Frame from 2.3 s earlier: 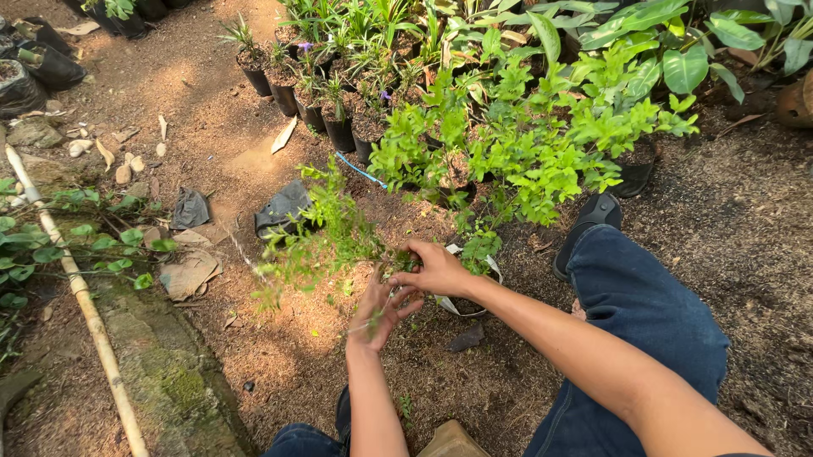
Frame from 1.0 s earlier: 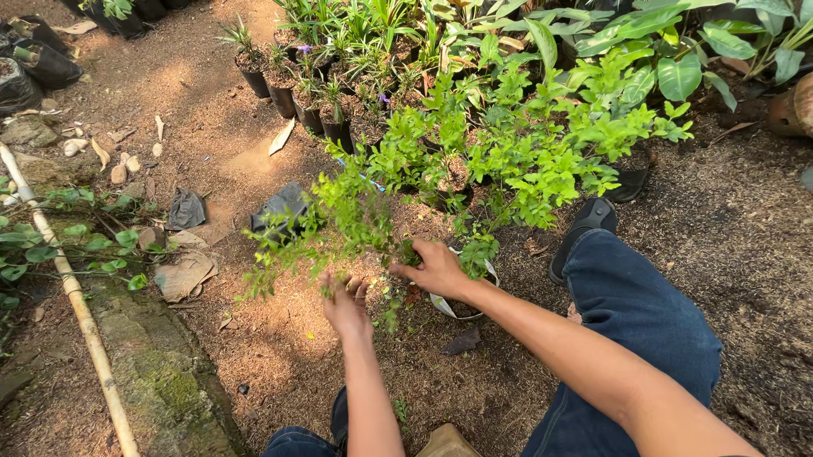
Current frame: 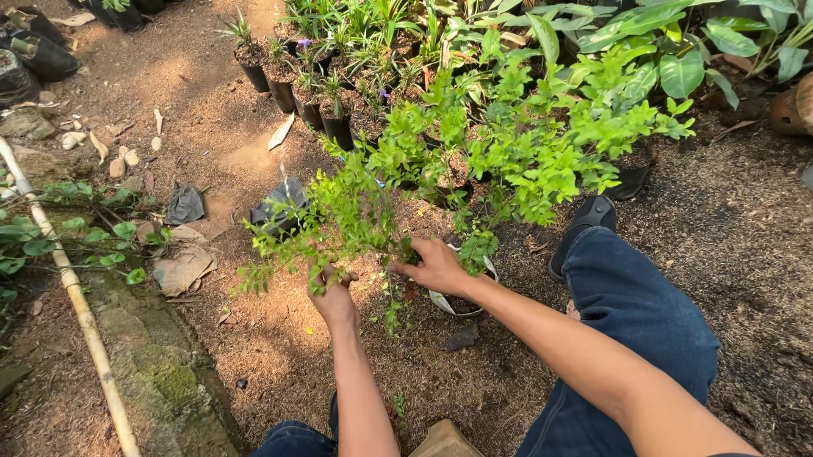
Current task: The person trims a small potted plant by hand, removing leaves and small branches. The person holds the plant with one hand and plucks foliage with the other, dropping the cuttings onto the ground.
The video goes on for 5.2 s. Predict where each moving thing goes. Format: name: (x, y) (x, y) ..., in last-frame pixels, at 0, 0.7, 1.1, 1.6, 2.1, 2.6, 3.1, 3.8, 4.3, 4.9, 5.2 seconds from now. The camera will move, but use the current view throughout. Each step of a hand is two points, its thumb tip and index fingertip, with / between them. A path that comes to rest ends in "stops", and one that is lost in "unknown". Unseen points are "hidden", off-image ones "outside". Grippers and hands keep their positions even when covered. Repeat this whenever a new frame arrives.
thin metal wire: (285, 180) (276, 188) (246, 212) hidden hidden hidden hidden hidden hidden hidden hidden
left hand: (327, 264)/(309, 251) (337, 269)/(318, 256) (349, 277)/(362, 283) (379, 271)/(393, 271) (382, 267)/(388, 263) (374, 267)/(378, 264) stops
right hand: (387, 268)/(402, 259) (385, 264)/(412, 259) (391, 267)/(412, 260) (390, 258)/(411, 257) (396, 260)/(412, 257) (392, 251)/(396, 236) (400, 252)/(409, 252) (397, 256)/(399, 253) (407, 256)/(409, 251) (400, 260)/(407, 253) (400, 251)/(404, 244)

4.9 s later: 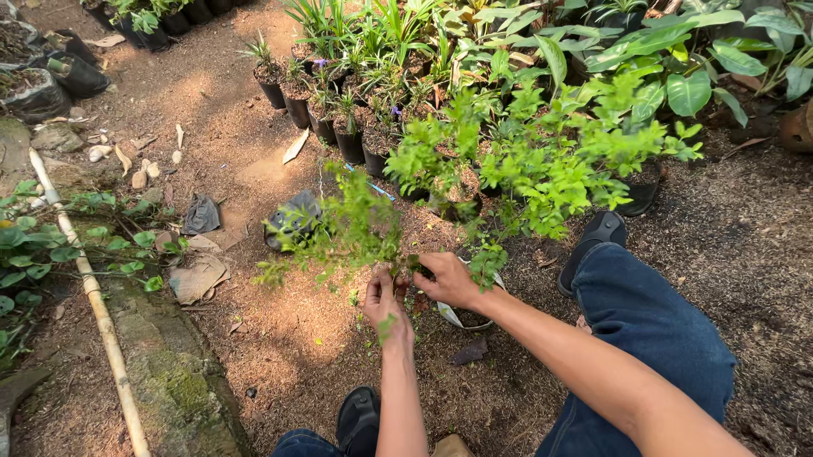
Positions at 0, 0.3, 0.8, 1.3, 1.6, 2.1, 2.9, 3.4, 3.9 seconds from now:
thin metal wire: hidden hidden (314, 203) (323, 194) (334, 188) hidden hidden hidden (318, 180)
left hand: (382, 274)/(389, 272) (379, 275)/(387, 277) (381, 277)/(387, 279) (384, 277)/(393, 279) (394, 279)/(402, 275) (418, 274)/(417, 263) (408, 264)/(413, 257) (407, 266)/(411, 266) (401, 268)/(402, 263)

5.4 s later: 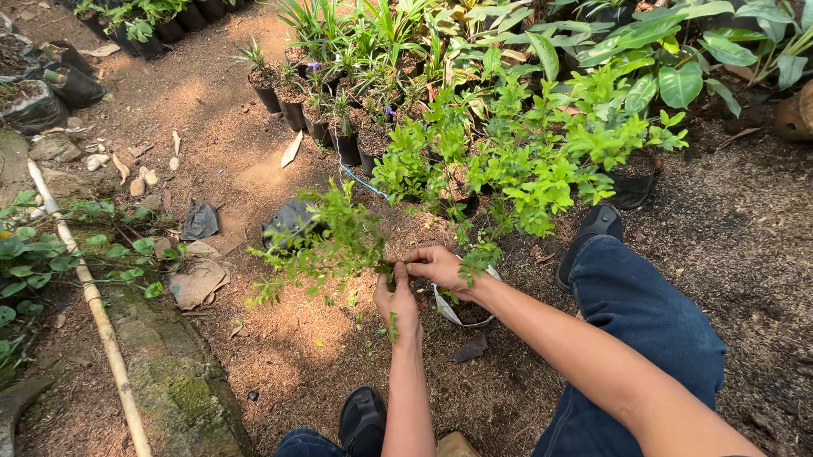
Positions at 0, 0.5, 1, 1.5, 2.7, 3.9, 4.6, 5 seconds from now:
small leafy potted plant: (356, 246) (350, 252) (345, 269) (347, 271) (337, 262) (335, 261) (340, 258) (340, 255)
thin metal wire: (340, 178) (341, 172) (316, 195) (336, 190) (349, 189) hidden hidden hidden
left hand: (399, 263)/(400, 256) (396, 272)/(399, 266) (399, 278)/(401, 275) (407, 282)/(405, 278) (389, 276)/(392, 274) (386, 275)/(386, 268) stops
right hand: (398, 268)/(392, 264) (396, 273)/(394, 269) (385, 260)/(407, 269) (377, 260)/(350, 242) (384, 246)/(398, 267) (392, 271)/(385, 258) (386, 271)/(380, 268) (385, 272)/(380, 266)

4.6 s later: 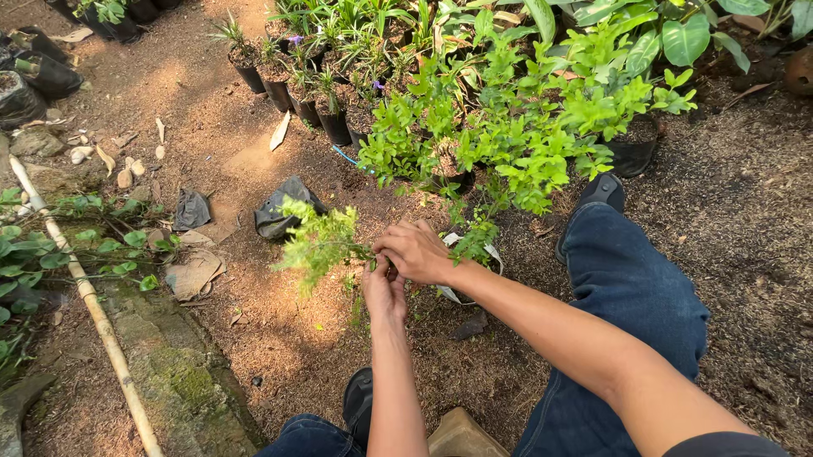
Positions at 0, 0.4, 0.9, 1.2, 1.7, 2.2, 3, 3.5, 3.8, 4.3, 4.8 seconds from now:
small leafy potted plant: (335, 241) (335, 238) (338, 235) (337, 229) (335, 227) (352, 211) (357, 207) (368, 197) (372, 190) stops
left hand: (381, 256)/(386, 250) (383, 255)/(383, 247) (386, 252)/(391, 249) (378, 254)/(377, 247) (383, 250)/(385, 245) (390, 249)/(392, 244) (385, 250)/(382, 243) (398, 254)/(377, 244) stops
right hand: (382, 253)/(376, 249) (381, 253)/(376, 248) (378, 241)/(382, 242) (379, 253)/(381, 248) (382, 254)/(385, 255) (388, 242)/(398, 228) (393, 241)/(393, 239) (383, 238)/(404, 238) (376, 229)/(395, 236) (379, 222)/(398, 239) (382, 218)/(403, 232)

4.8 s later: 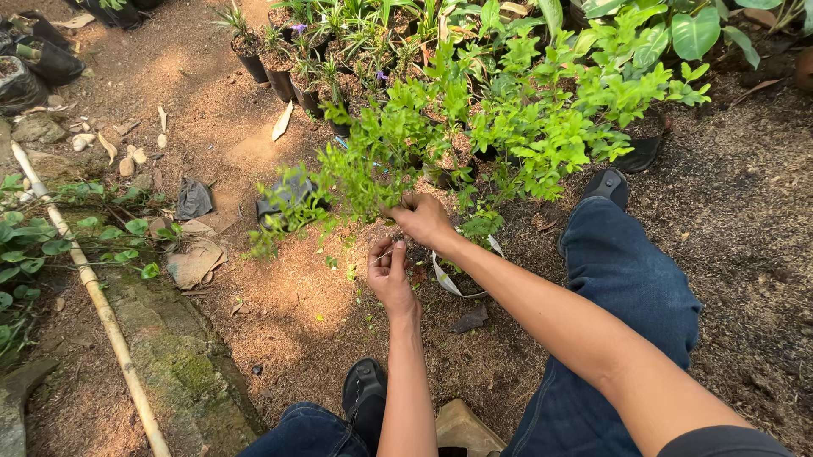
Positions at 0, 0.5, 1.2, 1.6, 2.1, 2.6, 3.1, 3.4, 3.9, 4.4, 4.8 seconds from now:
right hand: (384, 210)/(404, 225) (377, 220)/(387, 206) (383, 214)/(394, 214) (399, 204)/(404, 198) (392, 207)/(389, 203) (381, 211)/(394, 188) (375, 230)/(381, 182) (401, 221)/(386, 189) (395, 229)/(400, 213) (384, 232)/(391, 221) (389, 213)/(403, 195)

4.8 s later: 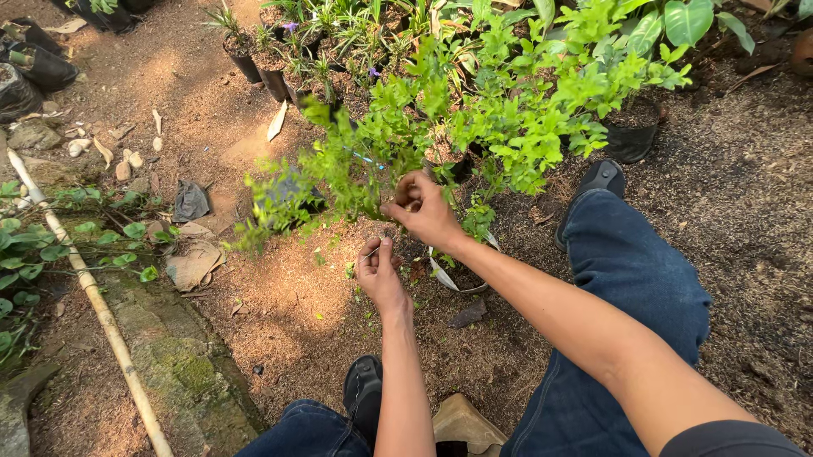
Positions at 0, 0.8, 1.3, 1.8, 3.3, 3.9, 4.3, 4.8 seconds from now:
small leafy potted plant: (361, 188) (362, 183) (362, 188) (399, 131) (394, 146) (381, 156) (369, 169) (338, 206)
left hand: (384, 241)/(379, 241) (387, 240)/(383, 238) (379, 238)/(375, 235) (360, 205)/(363, 198) (420, 187)/(416, 196) (405, 192)/(397, 180) (393, 197)/(397, 187) (379, 196)/(385, 196)
right hand: (384, 210)/(398, 192) (384, 209)/(383, 187) (407, 233)/(385, 204) (400, 187)/(410, 185) (431, 209)/(424, 199) (404, 199)/(398, 190) (394, 216)/(381, 197) (393, 228)/(383, 227)

